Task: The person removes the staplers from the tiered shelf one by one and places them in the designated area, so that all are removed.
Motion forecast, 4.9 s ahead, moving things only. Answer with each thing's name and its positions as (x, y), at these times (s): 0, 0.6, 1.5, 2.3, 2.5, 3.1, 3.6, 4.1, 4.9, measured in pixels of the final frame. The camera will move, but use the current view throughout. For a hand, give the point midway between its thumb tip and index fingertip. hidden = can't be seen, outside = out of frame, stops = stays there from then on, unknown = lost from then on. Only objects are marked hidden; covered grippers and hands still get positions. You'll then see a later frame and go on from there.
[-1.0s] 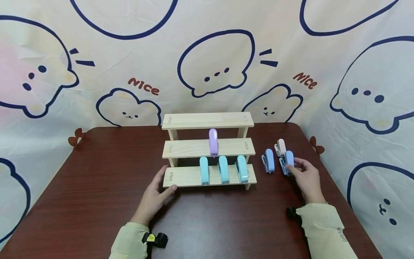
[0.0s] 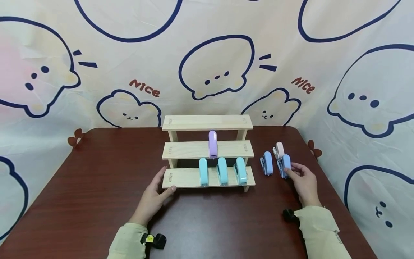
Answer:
right hand: (284, 164) (284, 165) (285, 154) (262, 151) (257, 149) (237, 147) (225, 148) (216, 149) (208, 148)

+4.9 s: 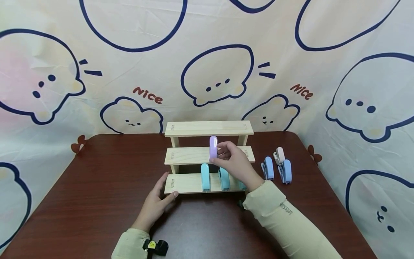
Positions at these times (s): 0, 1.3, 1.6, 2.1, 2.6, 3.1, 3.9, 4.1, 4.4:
purple stapler: (213, 148) (214, 149) (214, 149) (217, 150) (223, 152) (228, 155) (243, 158) (246, 157) (252, 159)
right hand: (209, 153) (209, 144) (209, 145) (213, 147) (219, 148) (225, 151) (241, 153) (244, 153) (250, 154)

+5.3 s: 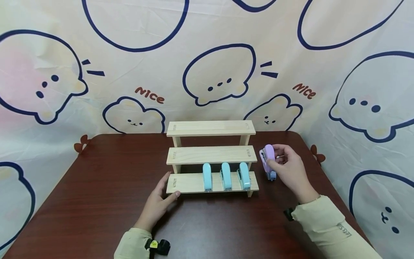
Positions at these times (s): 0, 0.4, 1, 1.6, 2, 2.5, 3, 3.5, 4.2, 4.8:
purple stapler: (268, 158) (273, 159) (284, 160) (295, 162) (298, 164) (302, 167) (303, 169) stops
right hand: (267, 153) (270, 155) (282, 157) (293, 158) (296, 160) (300, 161) (301, 164) (301, 166) (302, 167) (309, 169)

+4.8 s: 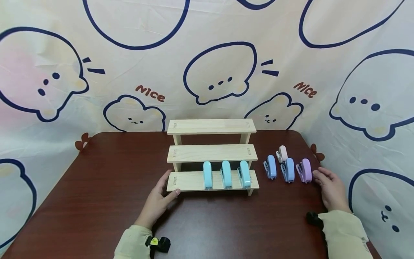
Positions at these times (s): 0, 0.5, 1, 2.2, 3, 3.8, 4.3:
right hand: (310, 168) (315, 169) (316, 168) (292, 148) (266, 150) (248, 158) (244, 164)

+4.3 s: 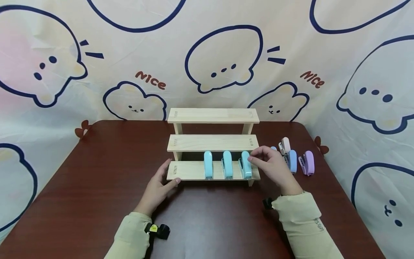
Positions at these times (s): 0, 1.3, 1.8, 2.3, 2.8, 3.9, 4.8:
turquoise stapler: (246, 165) (245, 165) (250, 166) (258, 170) (267, 175) (277, 179) (280, 180)
right hand: (246, 156) (241, 159) (246, 159) (254, 164) (262, 169) (273, 173) (275, 177)

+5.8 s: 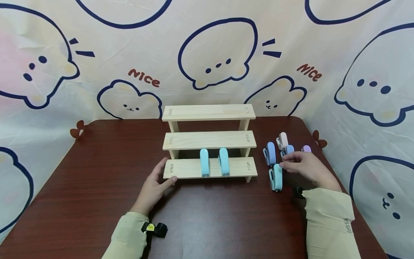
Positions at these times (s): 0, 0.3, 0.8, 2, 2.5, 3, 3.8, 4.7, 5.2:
turquoise stapler: (224, 162) (224, 162) (224, 162) (224, 162) (224, 162) (224, 162) (226, 163) (243, 167) (253, 169)
right hand: (277, 162) (275, 159) (253, 156) (230, 154) (223, 159) (220, 160) (220, 160) (239, 165) (250, 165)

